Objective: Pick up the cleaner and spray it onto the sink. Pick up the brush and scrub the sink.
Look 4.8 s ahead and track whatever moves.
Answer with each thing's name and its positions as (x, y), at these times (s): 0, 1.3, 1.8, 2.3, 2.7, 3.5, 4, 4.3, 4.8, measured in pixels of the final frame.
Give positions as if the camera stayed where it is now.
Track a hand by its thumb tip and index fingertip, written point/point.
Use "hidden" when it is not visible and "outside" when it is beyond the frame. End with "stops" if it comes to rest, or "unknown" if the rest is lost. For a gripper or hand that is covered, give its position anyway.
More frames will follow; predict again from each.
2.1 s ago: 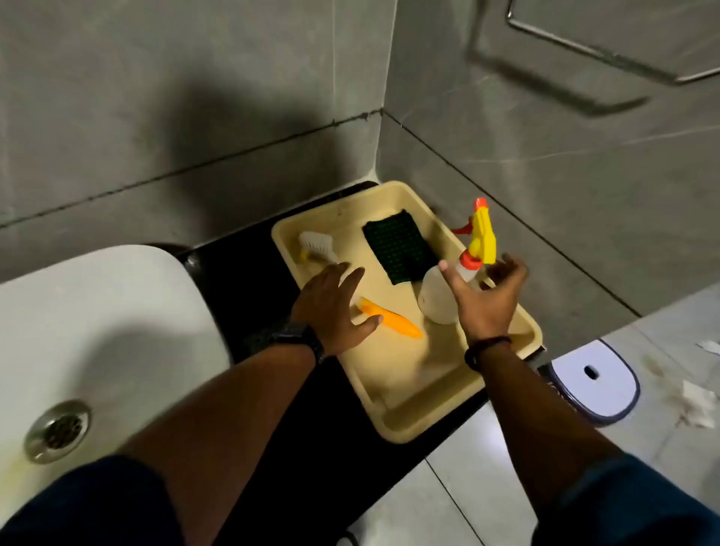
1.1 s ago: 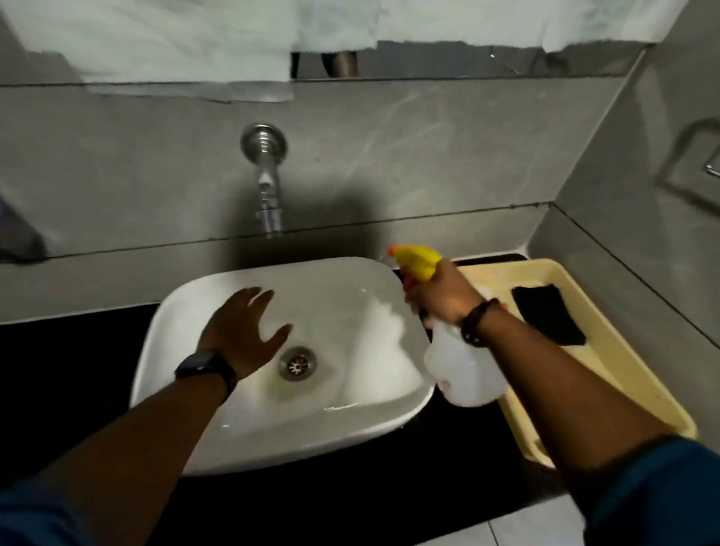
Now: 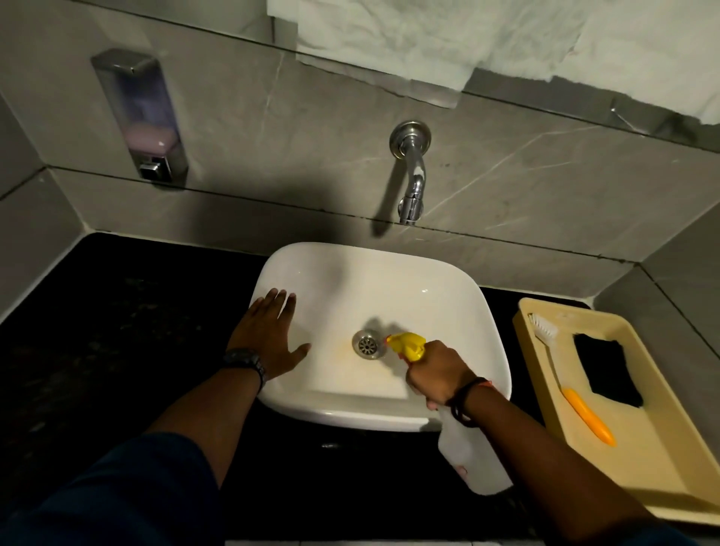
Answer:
spray bottle with yellow trigger head: (456, 422) (669, 401) (657, 422) (666, 423) stops
white brush with orange handle: (564, 383) (564, 383) (564, 383) (564, 382) (601, 349) (391, 329) (375, 371) (389, 323) (447, 377)
left hand: (309, 340)/(291, 290) (590, 377)/(573, 337) (580, 401)/(567, 353) (578, 373)/(570, 340) (498, 337)/(489, 308) (307, 339)/(277, 290) (304, 336)/(283, 291) (297, 334)/(282, 289) (297, 332)/(281, 290)
right hand: (418, 372)/(407, 372) (691, 373)/(714, 356) (692, 392)/(715, 411) (577, 405)/(588, 390) (599, 353)/(597, 383) (393, 332)/(421, 343) (384, 362)/(402, 380) (387, 329)/(404, 353) (444, 379)/(474, 397)

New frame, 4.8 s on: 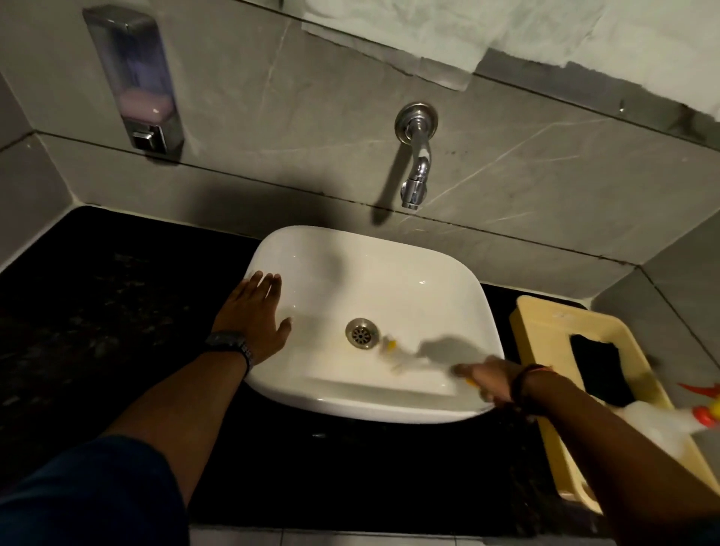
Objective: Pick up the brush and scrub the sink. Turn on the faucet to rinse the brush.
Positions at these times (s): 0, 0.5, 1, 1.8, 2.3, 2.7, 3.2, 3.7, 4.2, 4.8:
white brush with orange handle: (442, 368) (342, 335) (394, 383) (429, 376) (444, 345) (381, 316) (422, 337) (462, 281) (461, 270) (456, 269)
left hand: (290, 316)/(275, 272) (287, 318)/(279, 272) (287, 320)/(279, 273) (284, 320)/(276, 274) (283, 319)/(275, 274) (280, 319)/(274, 275) (402, 175)/(415, 191) (410, 179)/(422, 186) (426, 183)/(419, 180) (429, 183)/(423, 179)
right hand: (438, 370)/(469, 390) (352, 334)/(354, 336) (401, 370)/(429, 392) (430, 365)/(469, 388) (447, 342)/(473, 372) (386, 317)/(403, 325) (434, 330)/(471, 347) (475, 281)/(509, 313) (472, 274)/(505, 314) (469, 271)/(502, 311)

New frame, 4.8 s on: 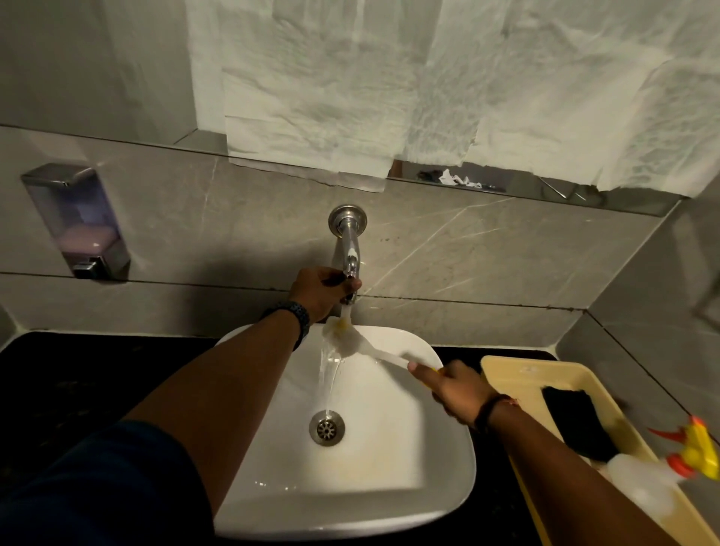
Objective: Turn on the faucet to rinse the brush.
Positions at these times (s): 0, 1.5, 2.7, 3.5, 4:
white brush with orange handle: (397, 360) (460, 354) (441, 367) (544, 429) (532, 425)
chrome faucet handle: (349, 289) hidden hidden (322, 288) hidden
left hand: (361, 280)/(354, 277) (356, 280)/(355, 238) (356, 281)/(353, 241) (527, 410)/(517, 397) (538, 428)/(524, 395)
right hand: (408, 362)/(446, 399) (474, 370)/(509, 400) (455, 374)/(494, 395) (549, 444)/(559, 445) (531, 449)/(547, 440)

